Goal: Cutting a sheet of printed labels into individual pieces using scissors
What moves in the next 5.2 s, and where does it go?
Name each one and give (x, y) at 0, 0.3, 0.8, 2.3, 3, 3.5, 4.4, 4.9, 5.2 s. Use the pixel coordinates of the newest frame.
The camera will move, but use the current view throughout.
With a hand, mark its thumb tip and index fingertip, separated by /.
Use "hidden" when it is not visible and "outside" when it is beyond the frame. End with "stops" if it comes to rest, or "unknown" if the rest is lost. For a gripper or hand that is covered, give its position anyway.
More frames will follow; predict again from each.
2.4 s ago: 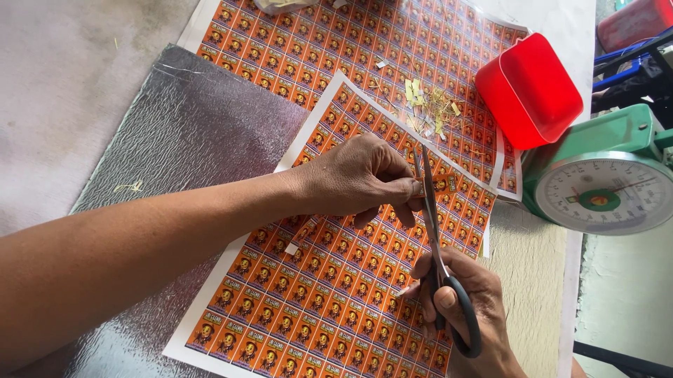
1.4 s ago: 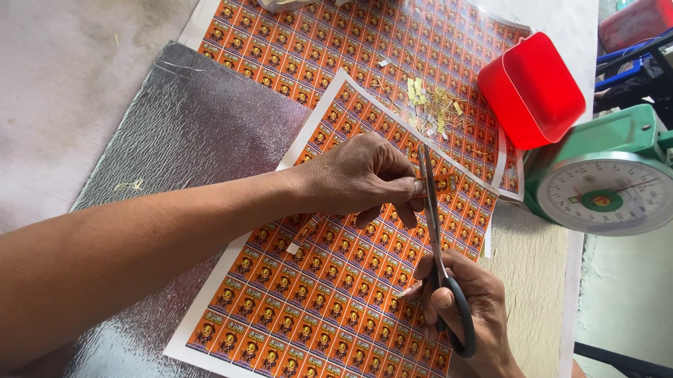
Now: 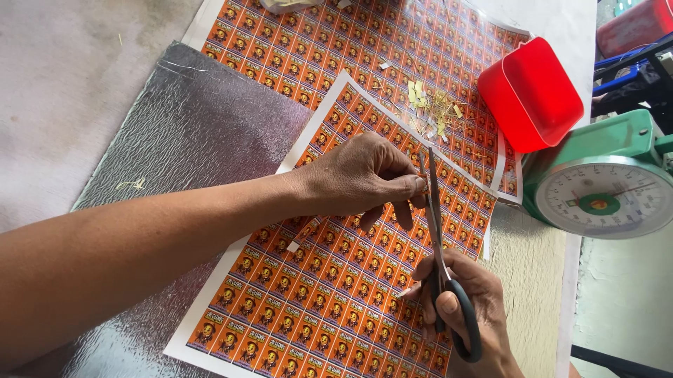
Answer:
black-handled scissors: (442, 269) (441, 269) (442, 268) (438, 269) (446, 262) (444, 262) (466, 240) (443, 261) (448, 262)
small strip of orange labels: (424, 188) (424, 190) (425, 192) (423, 191) (415, 172) (421, 158) (438, 154) (425, 156) (429, 163)
left hand: (426, 184)/(419, 212) (425, 187)/(415, 212) (431, 189)/(417, 216) (425, 192)/(418, 218) (424, 193)/(409, 185) (416, 161)/(418, 164) (429, 156)/(422, 173) (410, 160)/(406, 180) (424, 164)/(406, 185)
right hand: (445, 296)/(417, 276) (441, 294)/(416, 276) (440, 290)/(417, 274) (429, 287)/(417, 274) (442, 283)/(422, 266) (436, 284)/(420, 266) (465, 277)/(435, 235) (433, 286)/(423, 255) (454, 288)/(417, 260)

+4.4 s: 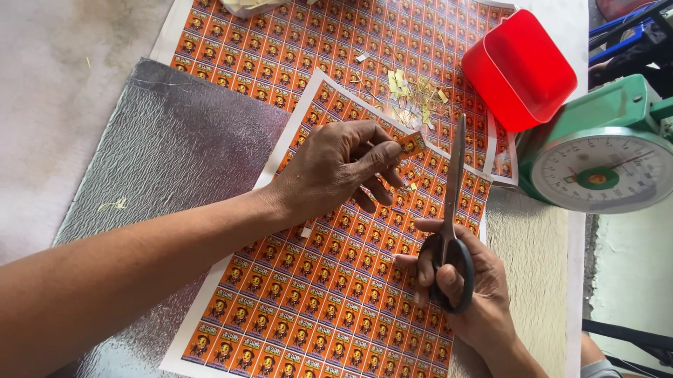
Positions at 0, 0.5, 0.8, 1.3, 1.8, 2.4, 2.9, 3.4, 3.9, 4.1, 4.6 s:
black-handled scissors: (447, 231) (431, 254) (431, 255) (429, 260) stops
small strip of orange labels: (409, 146) (397, 149) (401, 157) (410, 164) (415, 187) (417, 183) (418, 184) (420, 178) (417, 180) (415, 180) (416, 188)
left hand: (399, 150)/(396, 167) (383, 155)/(381, 176) (395, 158)/(380, 181) (390, 174)/(388, 186) (404, 193)/(397, 214) (406, 190)/(397, 215) (404, 195)/(396, 213) (404, 190)/(406, 204) (402, 185)/(403, 203) (404, 188)/(399, 208) (407, 194)/(394, 220)
right hand: (446, 270)/(418, 228) (421, 280)/(411, 249) (434, 283)/(403, 255) (429, 290)/(400, 263) (428, 292)/(402, 264) (431, 290)/(403, 266) (430, 287)/(405, 264) (419, 287)/(404, 266) (420, 289)/(402, 267) (422, 285)/(402, 267) (428, 291)/(400, 266)

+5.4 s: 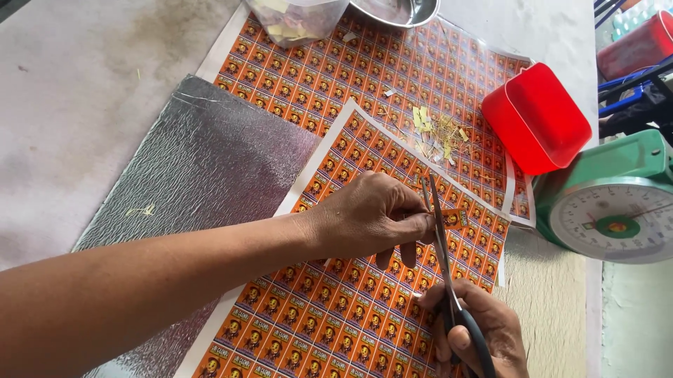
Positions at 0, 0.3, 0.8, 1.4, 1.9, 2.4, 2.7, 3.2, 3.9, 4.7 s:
small strip of orange labels: (445, 218) (446, 219) (445, 219) (445, 219) (447, 218) (446, 217) (446, 217) (429, 211) (431, 215) (431, 220)
left hand: (435, 224)/(428, 249) (431, 223)/(430, 248) (437, 223)/(429, 248) (438, 223)/(431, 250) (440, 220)/(431, 250) (438, 220)/(429, 250) (435, 221)/(430, 249) (418, 210)/(430, 229) (434, 217)/(426, 236) (427, 222)/(414, 246)

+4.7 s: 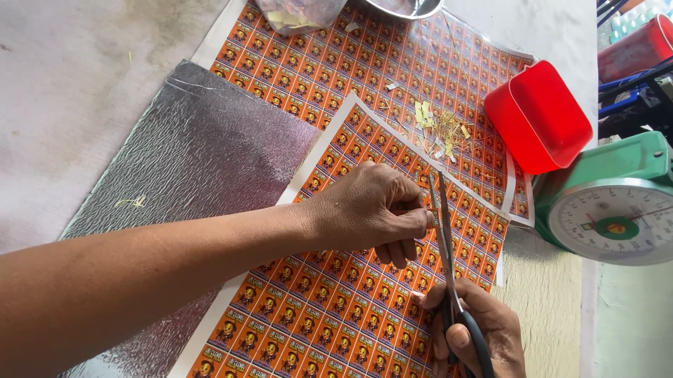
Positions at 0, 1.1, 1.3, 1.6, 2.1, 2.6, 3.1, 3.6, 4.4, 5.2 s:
small strip of orange labels: (432, 218) (431, 211) (430, 210) (430, 209) (431, 210) (432, 211) (432, 211) (431, 210) (437, 207) (438, 202)
left hand: (429, 220)/(414, 244) (432, 220)/(407, 245) (431, 220)/(405, 244) (432, 219)/(405, 242) (432, 221)/(403, 242) (434, 220)/(408, 243) (434, 219)/(407, 244) (434, 217)/(406, 243) (433, 207)/(418, 235) (424, 202)/(415, 217)

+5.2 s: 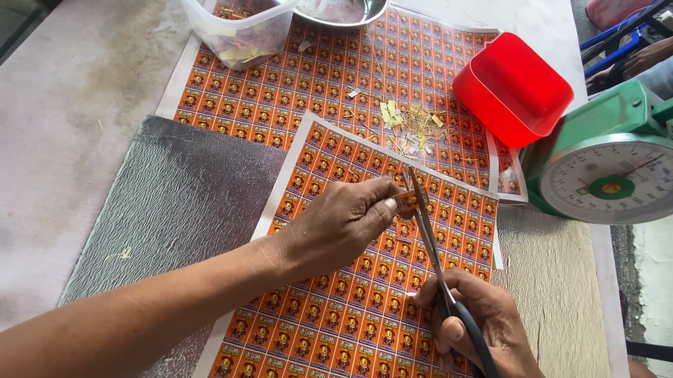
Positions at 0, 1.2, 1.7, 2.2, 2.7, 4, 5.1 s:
small strip of orange labels: (410, 201) (418, 211) stops
left hand: (395, 203)/(392, 219) (411, 220)/(396, 244) (408, 218)/(387, 242) (407, 219)/(397, 240) (406, 217)/(402, 238) (406, 221)/(400, 243) (406, 219)/(407, 242)

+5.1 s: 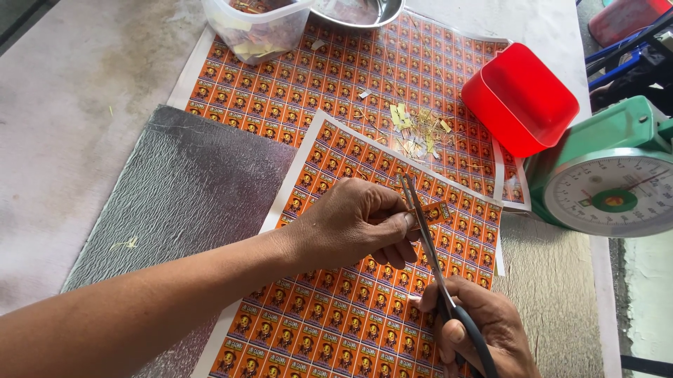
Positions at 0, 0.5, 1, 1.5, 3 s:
small strip of orange labels: (427, 215) (427, 215) (414, 210) stops

